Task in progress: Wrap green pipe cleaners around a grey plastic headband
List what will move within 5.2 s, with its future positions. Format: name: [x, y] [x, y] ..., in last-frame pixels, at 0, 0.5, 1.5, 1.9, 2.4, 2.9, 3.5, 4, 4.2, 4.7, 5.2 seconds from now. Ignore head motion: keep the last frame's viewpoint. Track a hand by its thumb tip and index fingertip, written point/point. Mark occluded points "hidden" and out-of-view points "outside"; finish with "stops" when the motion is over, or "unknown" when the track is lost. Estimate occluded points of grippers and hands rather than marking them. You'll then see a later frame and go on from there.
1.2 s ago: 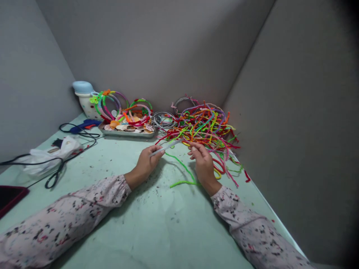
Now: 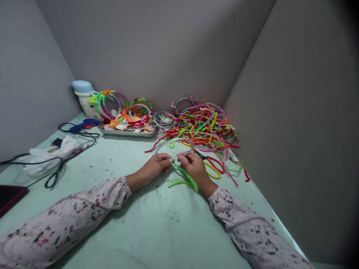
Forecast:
grey plastic headband: [175, 139] [174, 142] [174, 143] [176, 148] [180, 158] [181, 162] [177, 152] [179, 156] [179, 156] [180, 156] [182, 159]
green pipe cleaner: [187, 175] [182, 169] [181, 169] [176, 165] [184, 171] [187, 173] [179, 170] [185, 174] [185, 174] stops
right hand: [179, 157]/[178, 158] [179, 157]/[177, 160] [179, 156]/[177, 161] [179, 156]/[177, 162] stops

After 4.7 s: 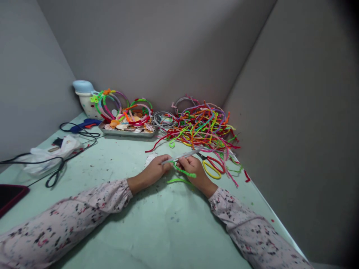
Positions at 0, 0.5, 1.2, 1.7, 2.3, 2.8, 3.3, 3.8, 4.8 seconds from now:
grey plastic headband: [180, 157] [182, 159] [182, 157] [181, 161] [181, 166] [180, 166] [180, 164] [177, 164] [175, 149]
green pipe cleaner: [185, 172] [186, 172] [189, 161] [192, 160] [191, 163] [191, 159] [191, 158] [188, 155] [190, 150]
right hand: [179, 157]/[178, 166] [179, 156]/[179, 165] [180, 157]/[178, 165] [179, 156]/[177, 162] [179, 156]/[176, 165] [177, 159]/[175, 167] [178, 161]/[177, 167] [177, 158]/[176, 168] [176, 161]/[172, 156]

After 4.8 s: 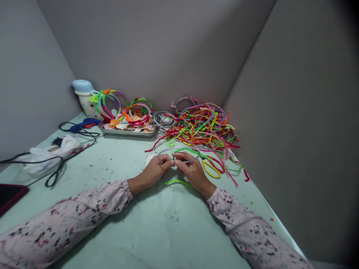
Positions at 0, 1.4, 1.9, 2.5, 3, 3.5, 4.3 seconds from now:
grey plastic headband: [175, 149] [156, 129] [162, 134] [172, 141] [174, 149] [174, 154] [179, 158]
green pipe cleaner: [190, 150] [175, 140] [176, 142] [179, 147] [181, 147] [181, 148] [181, 145]
left hand: [175, 161]/[169, 168] [164, 150]/[161, 157] [167, 152]/[164, 159] [169, 154]/[167, 163] [170, 156]/[167, 164] [169, 158]/[166, 165] [173, 160]/[171, 157]
right hand: [176, 161]/[172, 156] [176, 194]/[177, 185] [181, 150]/[180, 147] [179, 153]/[178, 158] [177, 155]/[176, 162] [177, 157]/[175, 161] [180, 154]/[179, 163]

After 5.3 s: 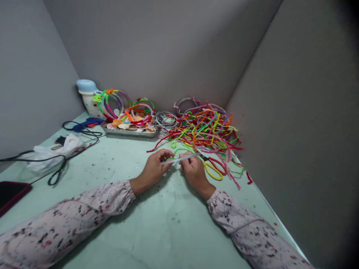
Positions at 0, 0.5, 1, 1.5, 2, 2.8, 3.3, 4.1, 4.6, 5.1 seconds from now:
green pipe cleaner: [183, 149] [177, 157] [177, 156] [177, 159] [177, 160] [186, 180] [183, 178] [183, 177] [176, 177] [173, 174]
left hand: [175, 160]/[174, 156] [175, 160]/[174, 158] [175, 160]/[174, 157] [175, 160]/[175, 158] [174, 160]/[174, 160] [174, 162]/[173, 164] [173, 160]/[172, 166] [173, 158]/[170, 167] stops

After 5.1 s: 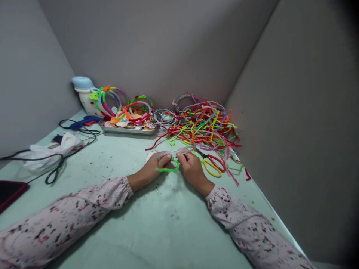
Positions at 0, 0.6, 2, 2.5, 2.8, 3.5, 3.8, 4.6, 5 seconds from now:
grey plastic headband: [176, 151] [180, 157] [176, 133] [179, 128] [180, 125] [179, 132] [179, 128] [181, 158] [183, 171]
green pipe cleaner: [172, 170] [181, 172] [168, 157] [168, 150] [171, 144] [166, 149] [168, 145] [162, 161] [162, 169]
right hand: [179, 153]/[177, 160] [179, 153]/[179, 159] [175, 159]/[173, 156] stops

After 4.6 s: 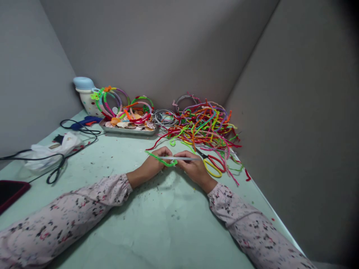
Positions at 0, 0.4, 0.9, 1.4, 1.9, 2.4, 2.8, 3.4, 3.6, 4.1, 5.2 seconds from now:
grey plastic headband: [181, 158] [183, 171] [185, 177] [183, 160] [185, 168] [185, 161] [187, 164] [181, 139] [180, 139] [180, 147] [181, 160]
green pipe cleaner: [162, 161] [162, 169] [165, 170] [162, 160] [165, 165] [164, 163] [166, 162] [163, 148] [163, 148] [163, 152] [170, 149]

